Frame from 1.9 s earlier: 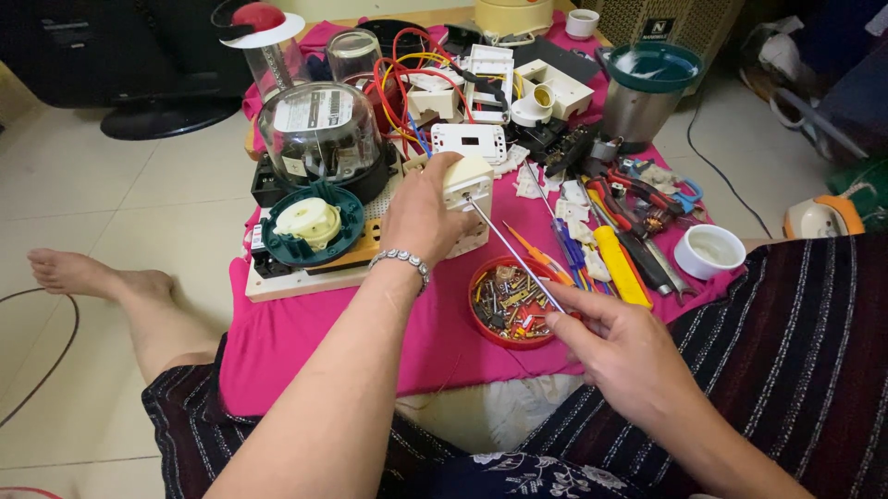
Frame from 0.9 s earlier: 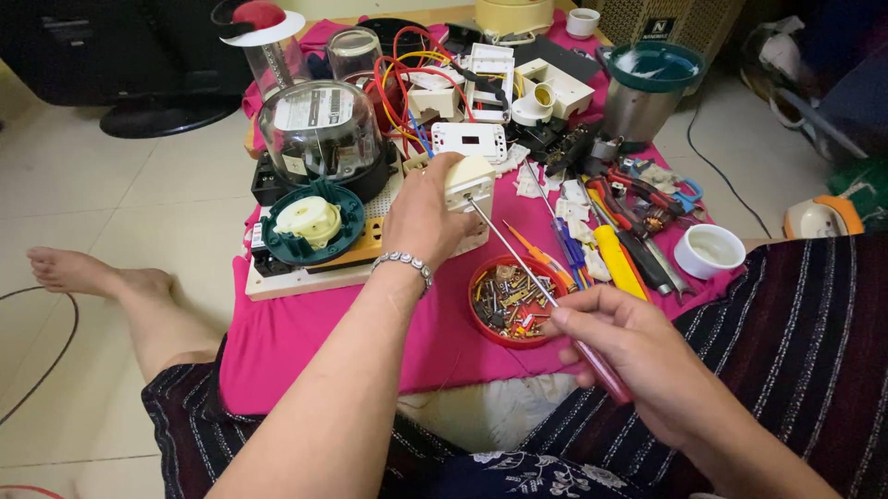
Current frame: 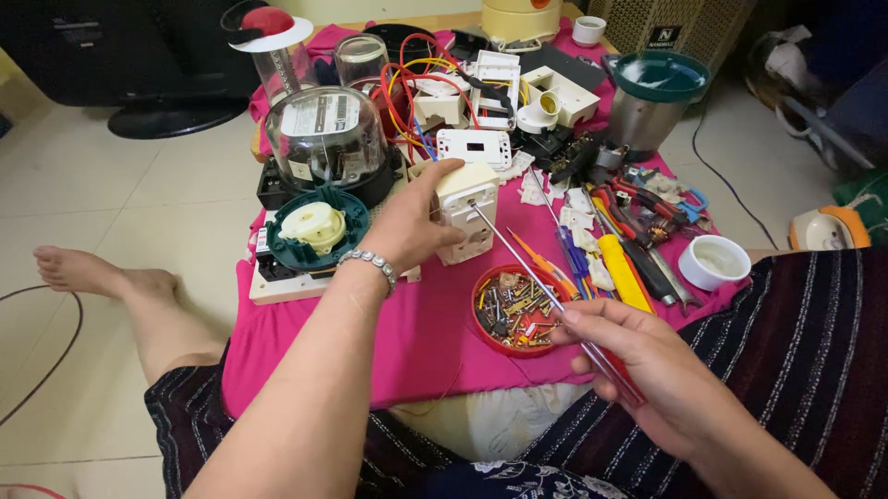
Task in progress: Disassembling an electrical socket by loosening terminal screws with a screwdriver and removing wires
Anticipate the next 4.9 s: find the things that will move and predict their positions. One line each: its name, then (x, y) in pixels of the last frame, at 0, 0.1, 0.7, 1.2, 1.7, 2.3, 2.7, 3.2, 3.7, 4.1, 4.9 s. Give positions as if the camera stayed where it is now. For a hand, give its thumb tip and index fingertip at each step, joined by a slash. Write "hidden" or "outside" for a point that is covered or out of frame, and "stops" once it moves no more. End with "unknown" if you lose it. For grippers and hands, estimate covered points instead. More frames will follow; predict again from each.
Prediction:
left hand: (453, 244)/(460, 166) (454, 244)/(459, 166) (464, 235)/(459, 170) (466, 235)/(458, 173) stops
right hand: (573, 312)/(556, 317) (573, 313)/(556, 318) (571, 316)/(555, 316) (582, 305)/(545, 316) (583, 307)/(542, 317) (553, 327)/(557, 319) (569, 310)/(549, 324) (554, 328)/(555, 326) (558, 329)/(560, 322) (553, 333)/(555, 312) (579, 308)/(556, 308)

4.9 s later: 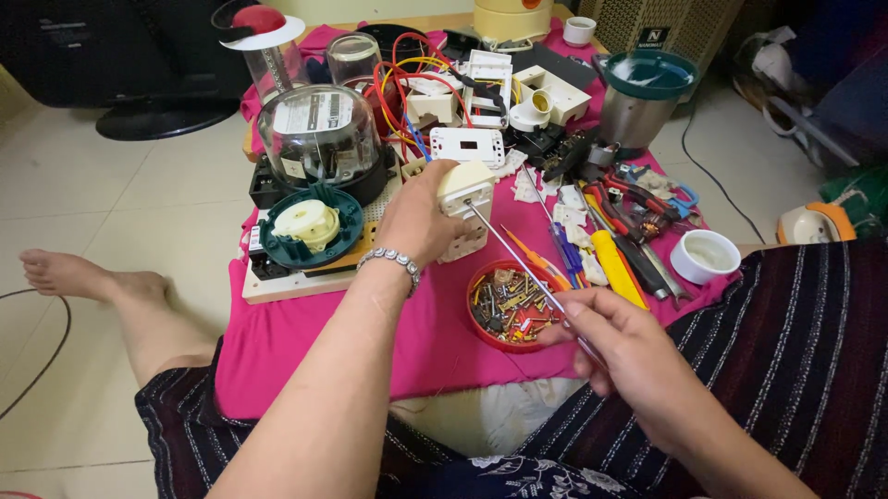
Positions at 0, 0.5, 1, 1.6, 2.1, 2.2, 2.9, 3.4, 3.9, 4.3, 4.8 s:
right hand: (575, 304)/(552, 305) (572, 308)/(550, 313) (574, 303)/(553, 313) (572, 308)/(548, 313) (572, 308)/(543, 304) (565, 310)/(543, 308) (552, 328)/(543, 303) (554, 325)/(550, 308) (550, 330)/(547, 318) (569, 308)/(535, 317) (574, 301)/(529, 304)

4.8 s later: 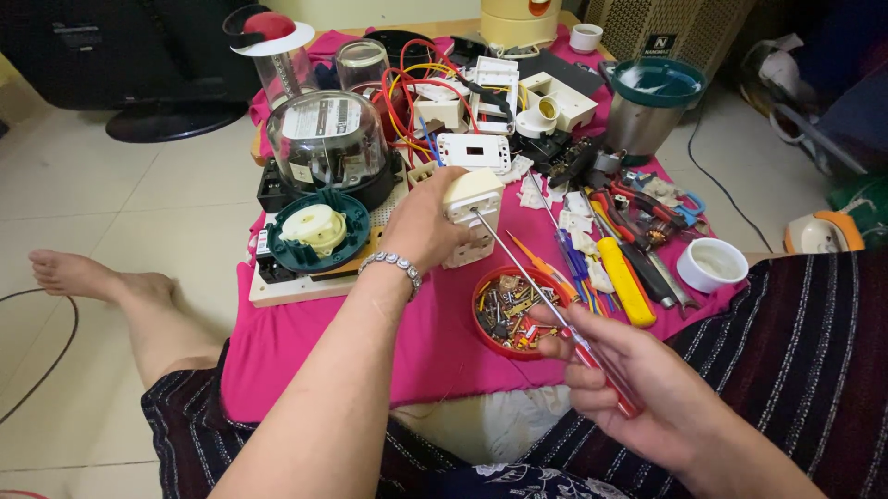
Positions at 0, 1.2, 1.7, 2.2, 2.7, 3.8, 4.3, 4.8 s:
right hand: (580, 309)/(535, 312) (573, 318)/(537, 319) (569, 316)/(545, 318) (556, 331)/(543, 308) (552, 330)/(537, 309) (553, 328)/(548, 311) (558, 314)/(526, 307) (576, 310)/(529, 306)

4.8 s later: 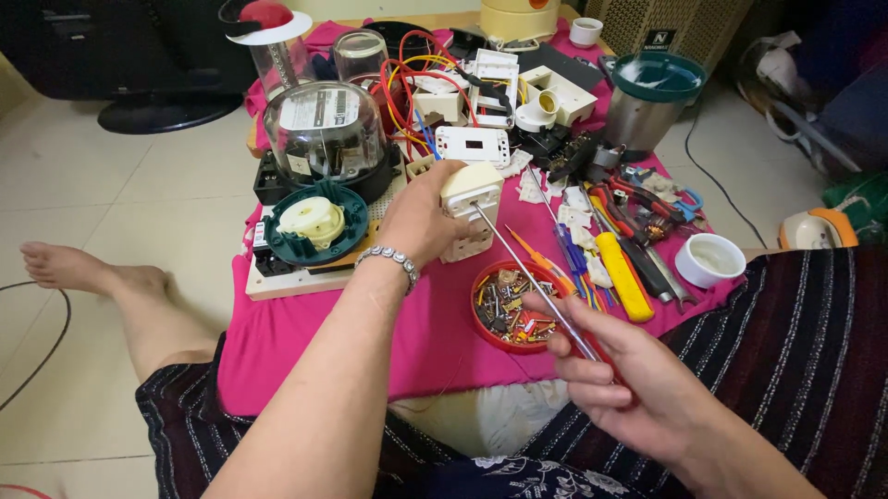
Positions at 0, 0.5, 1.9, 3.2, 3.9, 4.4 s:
right hand: (575, 302)/(528, 299) (576, 307)/(526, 305) (545, 314)/(530, 302) (569, 319)/(562, 302) (560, 312)/(532, 300) (553, 320)/(528, 303)

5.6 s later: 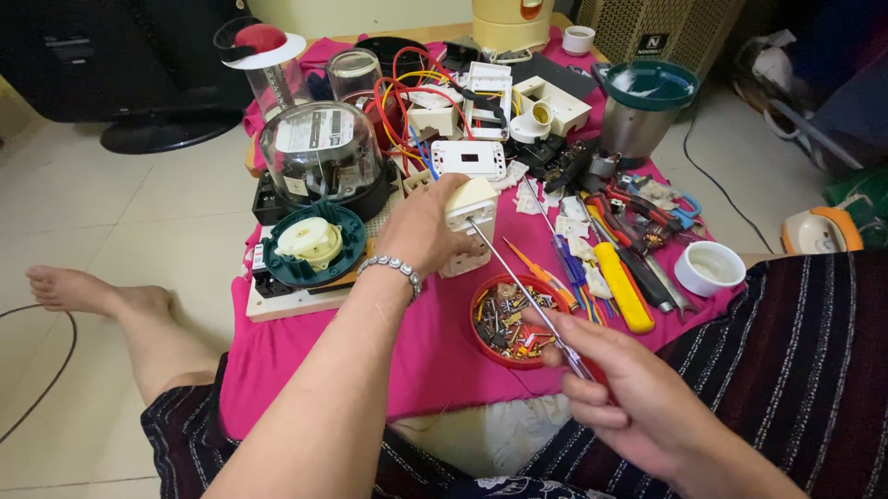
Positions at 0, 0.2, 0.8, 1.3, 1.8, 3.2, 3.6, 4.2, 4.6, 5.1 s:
cream socket box with blue wires: (470, 222) (470, 223) (470, 223) (473, 222) (472, 218) (468, 232) (484, 243) (484, 224) (499, 204) (521, 212)
long red-handled screwdriver: (548, 323) (547, 324) (540, 319) (532, 321) (536, 323) (567, 250) (550, 224) hidden hidden hidden
white socket cover frame: (488, 105) (488, 105) (488, 105) (488, 105) (488, 105) (488, 105) (488, 105) (488, 105) (488, 105) (533, 84)
left hand: (471, 260)/(463, 183) (471, 259)/(463, 183) (471, 262)/(466, 182) (470, 259)/(468, 186) (474, 257)/(469, 182) (480, 274)/(451, 223) (485, 280)/(458, 232) (485, 261)/(454, 219) (510, 246)/(466, 208) (526, 257)/(480, 219)
right hand: (568, 323)/(529, 312) (568, 318)/(521, 311) (543, 323)/(521, 356) (535, 322)/(531, 367) (547, 310)/(557, 341) (563, 278)/(555, 277) (551, 265)/(543, 234) (532, 239)/(533, 228) (537, 166)/(546, 144) (538, 132)/(566, 110)

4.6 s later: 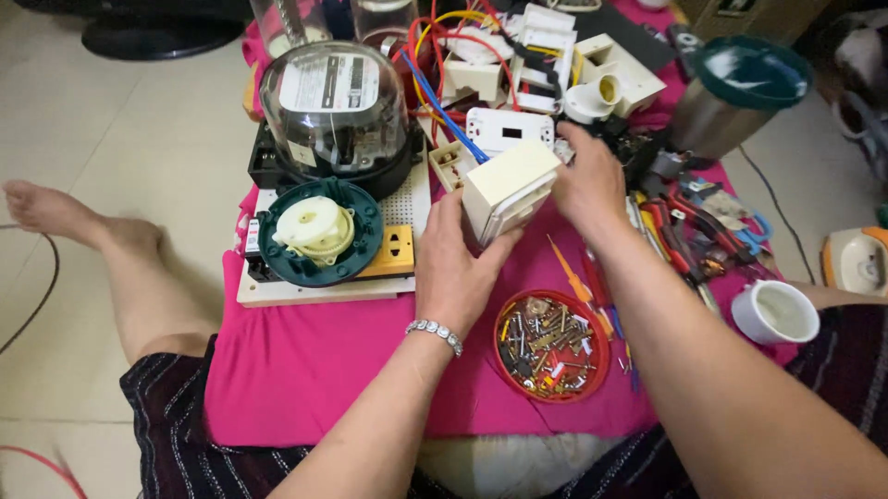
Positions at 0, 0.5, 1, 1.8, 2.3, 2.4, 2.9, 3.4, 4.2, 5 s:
cream socket box with blue wires: (509, 191) (533, 201) (526, 201) (475, 198) (459, 206) (461, 205) (449, 181) (455, 188) (455, 191) (468, 192)
white socket cover frame: (541, 69) (570, 58) (575, 69) (592, 157) hidden hidden (484, 216) (489, 231) hidden (473, 214)
left hand: (519, 236)/(474, 193) (535, 248)/(489, 205) (528, 248)/(480, 206) (495, 235)/(446, 208) (476, 211)/(442, 203) (480, 205)/(445, 201) (450, 179)/(454, 186) (449, 167)/(437, 182) (424, 188)/(442, 192) (472, 195)/(461, 192)
right hand: (549, 153)/(559, 130) (552, 118)/(582, 96) (586, 110)/(589, 95) (601, 182)/(597, 173) (573, 189)/(541, 196) (538, 199)/(522, 204) (478, 228)/(489, 209) (487, 225)/(494, 194) (514, 217)/(527, 191) (461, 246)/(469, 192)

